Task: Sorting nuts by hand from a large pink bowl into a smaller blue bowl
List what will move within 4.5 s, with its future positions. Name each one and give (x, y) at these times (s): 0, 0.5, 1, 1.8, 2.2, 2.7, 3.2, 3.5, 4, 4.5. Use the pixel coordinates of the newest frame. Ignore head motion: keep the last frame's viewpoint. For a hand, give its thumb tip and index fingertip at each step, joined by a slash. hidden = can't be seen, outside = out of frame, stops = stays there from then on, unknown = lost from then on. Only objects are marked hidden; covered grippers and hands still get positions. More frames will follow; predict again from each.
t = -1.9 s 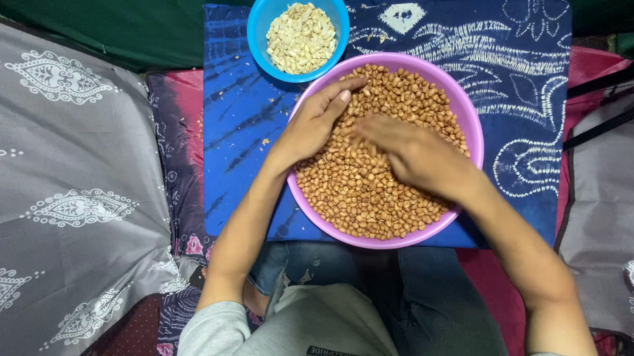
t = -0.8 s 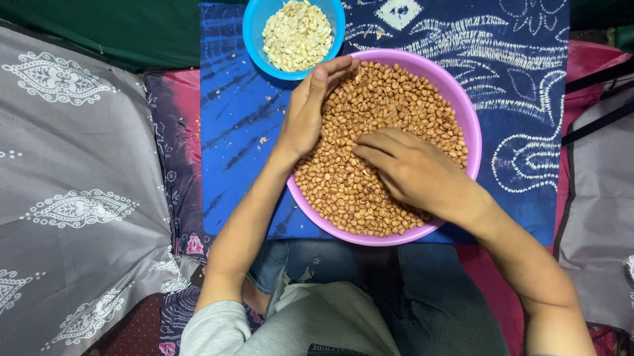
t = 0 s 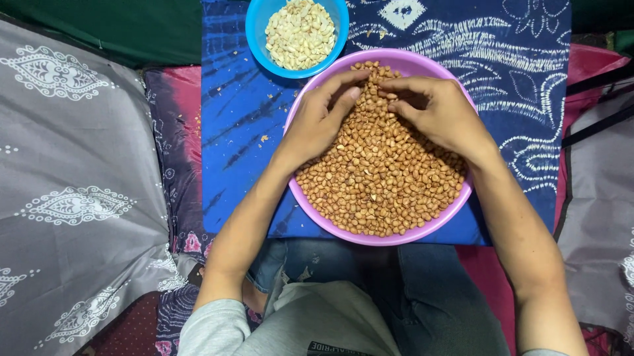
left hand: (354, 94)/(365, 73) (359, 109)/(371, 80) (360, 102)/(365, 78) (365, 110)/(373, 95) (354, 121)/(366, 102) (352, 124)/(362, 115) (368, 118)/(369, 105) (367, 111)/(373, 105) (375, 120)/(377, 113) (376, 121)/(377, 116)
right hand: (396, 109)/(382, 81) (391, 107)/(374, 88) (396, 101)/(385, 85) (377, 118)/(373, 104) (392, 106)/(382, 96) (380, 125)/(370, 106) (378, 119)/(374, 94) (379, 119)/(381, 101) (381, 123)/(386, 114) (386, 110)/(386, 110)

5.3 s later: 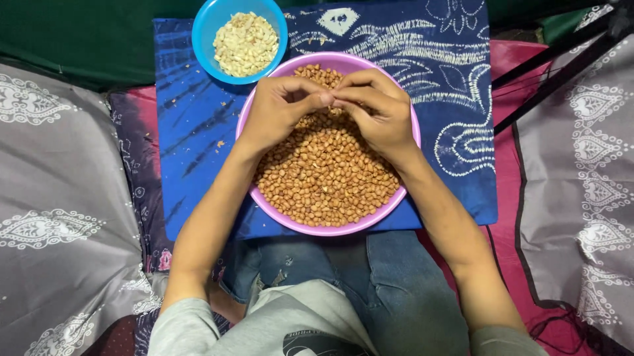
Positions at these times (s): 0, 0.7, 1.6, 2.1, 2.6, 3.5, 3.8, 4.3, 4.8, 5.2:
left hand: (331, 100)/(329, 97) (324, 103)/(330, 101) (322, 103)/(321, 91) (321, 107)/(328, 99) (321, 110)/(328, 106) (318, 105)/(320, 102) (333, 133)/(342, 121) (333, 127)/(340, 118) (305, 118)/(307, 109) (308, 150)/(318, 138)
right hand: (333, 98)/(334, 94) (333, 99)/(333, 97) (337, 98)/(342, 85) (341, 102)/(349, 82) (340, 102)/(349, 83) (343, 107)/(338, 82) (362, 110)/(346, 102) (350, 120)/(341, 109) (343, 123)/(334, 119) (339, 133)/(328, 124)

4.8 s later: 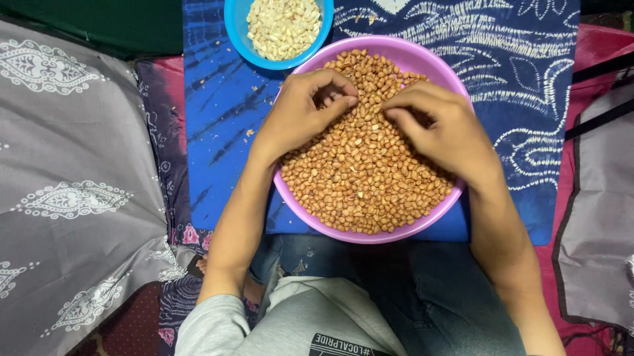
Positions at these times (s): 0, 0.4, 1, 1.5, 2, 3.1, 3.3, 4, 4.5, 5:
peanut: (375, 127) (375, 127) (375, 115) (378, 111) (379, 112) (381, 106) (384, 104) (386, 104) (384, 107) (382, 109)
left hand: (351, 107)/(355, 97) (351, 145)/(365, 131) (361, 110)/(366, 89) (375, 116)/(373, 81) (370, 113)/(378, 90) (372, 107)/(374, 98) (377, 109)/(380, 99) (373, 112)/(385, 107) (368, 113)/(381, 107) (370, 115)/(374, 114)
right hand: (394, 115)/(385, 110) (388, 126)/(376, 115) (383, 122)/(380, 102) (383, 111)/(383, 112) (390, 106)/(384, 109) (384, 105)/(389, 102) (393, 109)/(401, 100) (397, 108)/(408, 97) (392, 109)/(405, 99) (391, 114)/(404, 105)

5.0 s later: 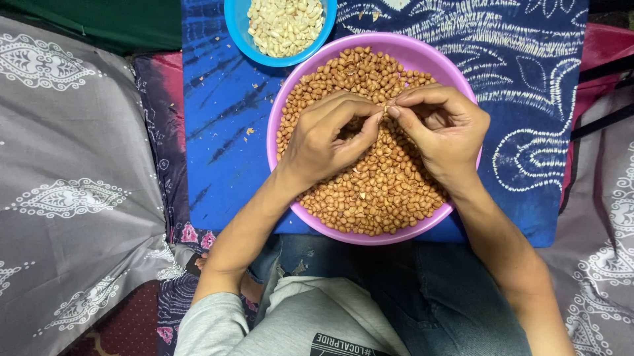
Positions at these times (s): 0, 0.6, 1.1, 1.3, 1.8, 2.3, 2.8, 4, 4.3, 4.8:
peanut: (385, 109) (385, 111) (391, 113) (394, 115) (391, 105) (390, 95) (389, 101) (370, 100) (372, 104) (374, 103)
left hand: (374, 115)/(378, 114) (374, 115)/(376, 113) (380, 117)/(389, 106) (378, 112)/(388, 105) (381, 111)/(388, 106) (370, 100)/(378, 90) (376, 110)/(383, 98) (358, 106)/(371, 100) (360, 110)/(370, 104) (365, 107)/(370, 101)
right hand: (394, 113)/(408, 104) (395, 114)/(408, 105) (398, 113)/(407, 99) (402, 112)/(408, 101) (398, 111)/(411, 103) (399, 98)/(404, 93) (396, 107)/(418, 69) (385, 95)/(401, 70) (390, 99)/(406, 77) (383, 102)/(395, 95)

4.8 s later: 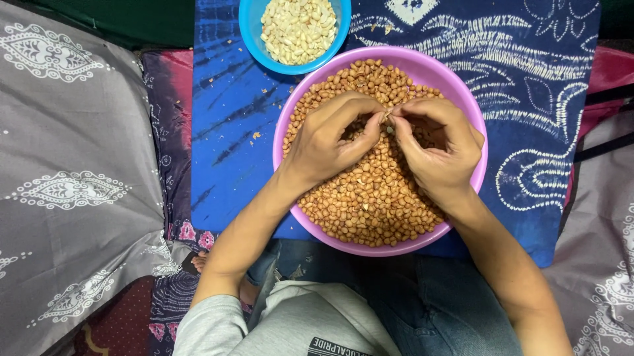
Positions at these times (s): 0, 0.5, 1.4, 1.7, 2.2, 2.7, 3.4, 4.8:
peanut: (387, 113) (389, 116) (388, 123) (386, 122) (394, 115) (390, 121) (387, 137) (397, 134)
left hand: (377, 116)/(383, 110) (380, 121)/(391, 115) (376, 124)/(386, 124) (376, 124)/(384, 126) (379, 120)/(389, 111) (373, 119)/(385, 115) (377, 140)/(383, 135) (381, 134)/(394, 124)
right hand: (396, 112)/(409, 106) (397, 115)/(425, 101) (393, 125)/(424, 111) (393, 125)/(424, 108) (402, 116)/(425, 94) (395, 122)/(413, 95) (395, 132)/(420, 91) (398, 132)/(409, 99)

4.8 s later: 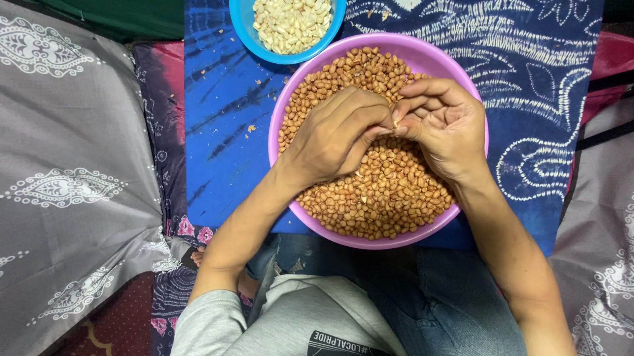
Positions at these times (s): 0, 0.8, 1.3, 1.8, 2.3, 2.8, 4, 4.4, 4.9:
peanut: (395, 126) (392, 129) (389, 139) (393, 138) (397, 135) (398, 130) (395, 128) (403, 118) (396, 116)
left hand: (379, 126)/(393, 115) (383, 133)/(388, 126) (382, 138)/(389, 132) (383, 140)/(387, 135) (391, 140)/(394, 132) (390, 137)/(393, 129) (385, 137)/(392, 117) (381, 135)/(382, 124) (389, 125)/(394, 117)
right hand: (396, 124)/(408, 90) (394, 125)/(398, 121) (389, 133)/(394, 133) (393, 131)/(396, 131) (394, 130)/(394, 131) (398, 129)/(398, 130) (401, 130)/(397, 123) (413, 118)/(410, 114) (408, 115)/(404, 118)

